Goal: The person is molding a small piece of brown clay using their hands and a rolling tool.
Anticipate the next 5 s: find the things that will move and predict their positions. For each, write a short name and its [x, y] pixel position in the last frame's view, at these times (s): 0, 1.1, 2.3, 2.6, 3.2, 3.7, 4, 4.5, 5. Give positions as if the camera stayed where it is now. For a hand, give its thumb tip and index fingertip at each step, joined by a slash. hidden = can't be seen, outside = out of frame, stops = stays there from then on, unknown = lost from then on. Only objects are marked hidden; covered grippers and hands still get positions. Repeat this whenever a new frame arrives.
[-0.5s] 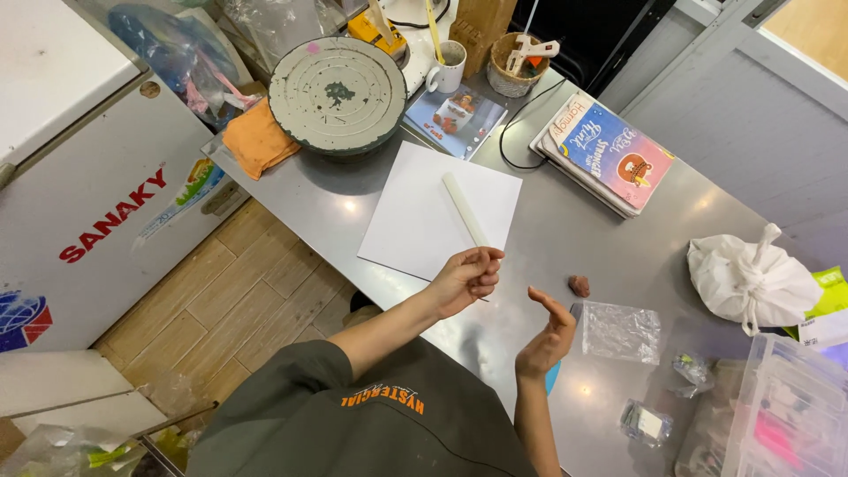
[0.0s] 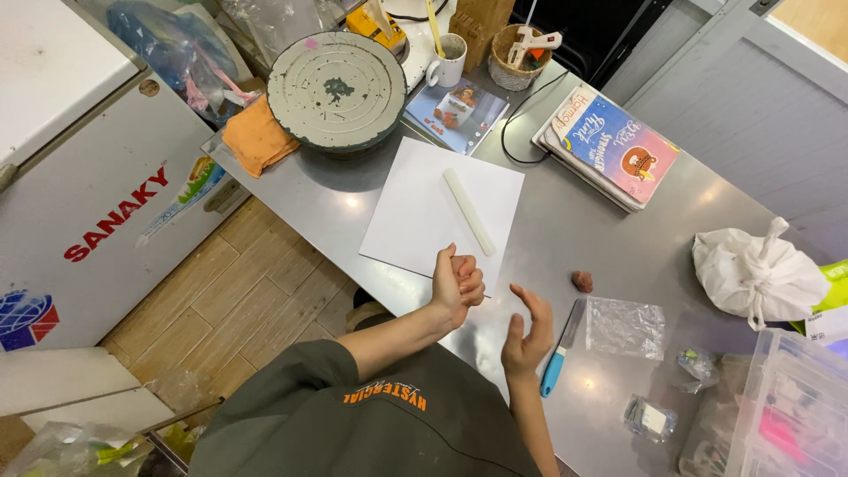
small piece of brown clay: [462, 272] hidden hidden hidden hidden [504, 253] [487, 248] hidden hidden
left hand: [452, 245]/[456, 276] [495, 253]/[517, 245] [474, 245]/[524, 259] [484, 295]/[542, 285] [503, 282]/[534, 281] [503, 250]/[522, 239] [489, 234]/[501, 240] [486, 276]/[477, 299] [478, 265]/[534, 281]
right hand: [524, 313]/[527, 291] [535, 324]/[520, 265] [495, 290]/[509, 265] [536, 270]/[545, 266] [638, 313]/[589, 309] [482, 338]/[495, 299] [500, 328]/[515, 300] [503, 311]/[529, 296] [523, 283]/[535, 268]

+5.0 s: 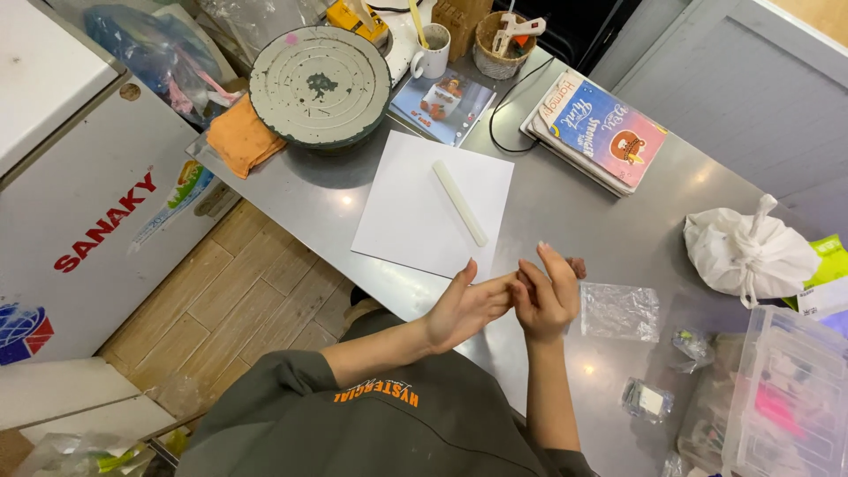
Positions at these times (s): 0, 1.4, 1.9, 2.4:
small piece of brown clay: hidden [482, 247] [454, 252] hidden
left hand: [469, 258]/[527, 271] [487, 230]/[506, 230] [438, 219]/[446, 254] [481, 254]/[530, 272]
right hand: [515, 274]/[527, 258] [557, 312]/[554, 285] [522, 302]/[521, 277] [509, 281]/[521, 259]

